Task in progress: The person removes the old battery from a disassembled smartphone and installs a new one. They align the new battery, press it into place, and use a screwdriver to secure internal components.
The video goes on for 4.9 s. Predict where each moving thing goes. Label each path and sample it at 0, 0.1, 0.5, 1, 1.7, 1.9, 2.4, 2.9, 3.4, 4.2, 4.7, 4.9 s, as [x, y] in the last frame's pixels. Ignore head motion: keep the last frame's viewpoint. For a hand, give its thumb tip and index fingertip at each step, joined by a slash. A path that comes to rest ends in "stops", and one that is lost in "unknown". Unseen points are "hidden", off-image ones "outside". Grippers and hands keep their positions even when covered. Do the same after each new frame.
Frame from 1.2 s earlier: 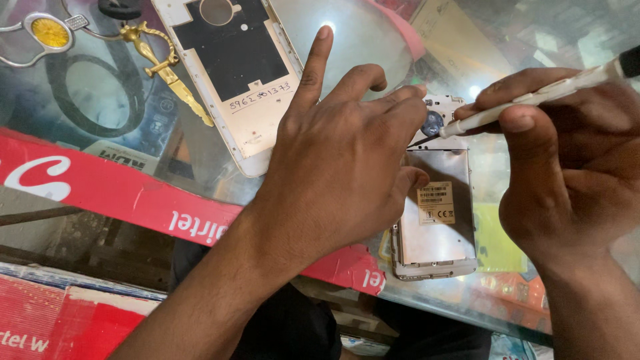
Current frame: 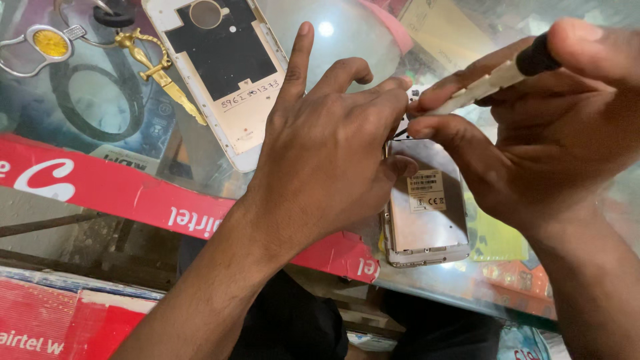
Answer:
white screwdriver with black cap: [480, 88] [494, 74] [481, 83] [475, 86] [478, 82] [492, 72] [490, 83] [479, 89] [482, 84] [481, 82] [492, 77] [580, 51]
left hand: [403, 159]/[402, 100] [403, 163]/[401, 102] [402, 155]/[398, 108] [385, 148]/[398, 103] [398, 154]/[403, 85] [402, 159]/[405, 85] [403, 159]/[403, 86] [400, 155]/[402, 88] [403, 160]/[403, 85] [404, 163]/[400, 94] [403, 166]/[407, 86] [411, 171]/[409, 83]
right hand: [421, 122]/[502, 40] [422, 118]/[516, 21] [427, 128]/[548, 21] [414, 128]/[545, 26] [419, 124]/[558, 30] [425, 125]/[575, 34] [413, 128]/[565, 27] [415, 126]/[554, 38] [418, 128]/[544, 33] [426, 119]/[577, 11] [413, 127]/[575, 40] [464, 90]/outside

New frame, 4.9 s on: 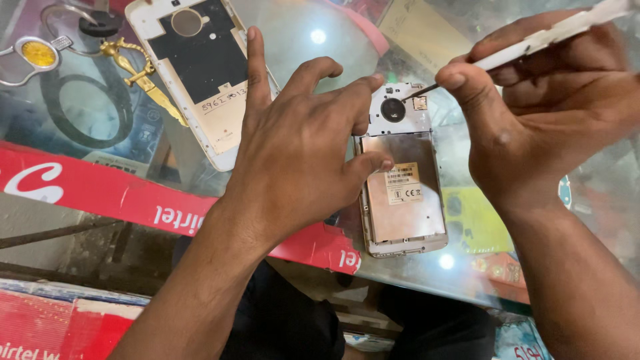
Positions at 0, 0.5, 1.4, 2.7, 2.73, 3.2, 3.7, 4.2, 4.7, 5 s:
white screwdriver with black cap: [530, 45] [549, 41] [538, 42] [448, 81] [447, 81] [475, 94] [479, 120] [478, 128] stops
left hand: [388, 164]/[381, 81] [386, 162]/[368, 129] [398, 150]/[384, 130] [398, 269]/[413, 238] [399, 268]/[413, 238] [390, 272]/[410, 236] [390, 273]/[414, 237] [403, 260]/[412, 243] [417, 260]/[423, 243] [413, 262]/[416, 247]
right hand: [432, 86]/[590, 10] [460, 65]/[556, 30] [502, 60]/[525, 68] [521, 77]/[505, 95] [520, 78]/[504, 96] [448, 116]/[438, 96] [431, 190]/[414, 93] [448, 211]/[409, 89] [452, 207]/[445, 119] [447, 205]/[449, 124]

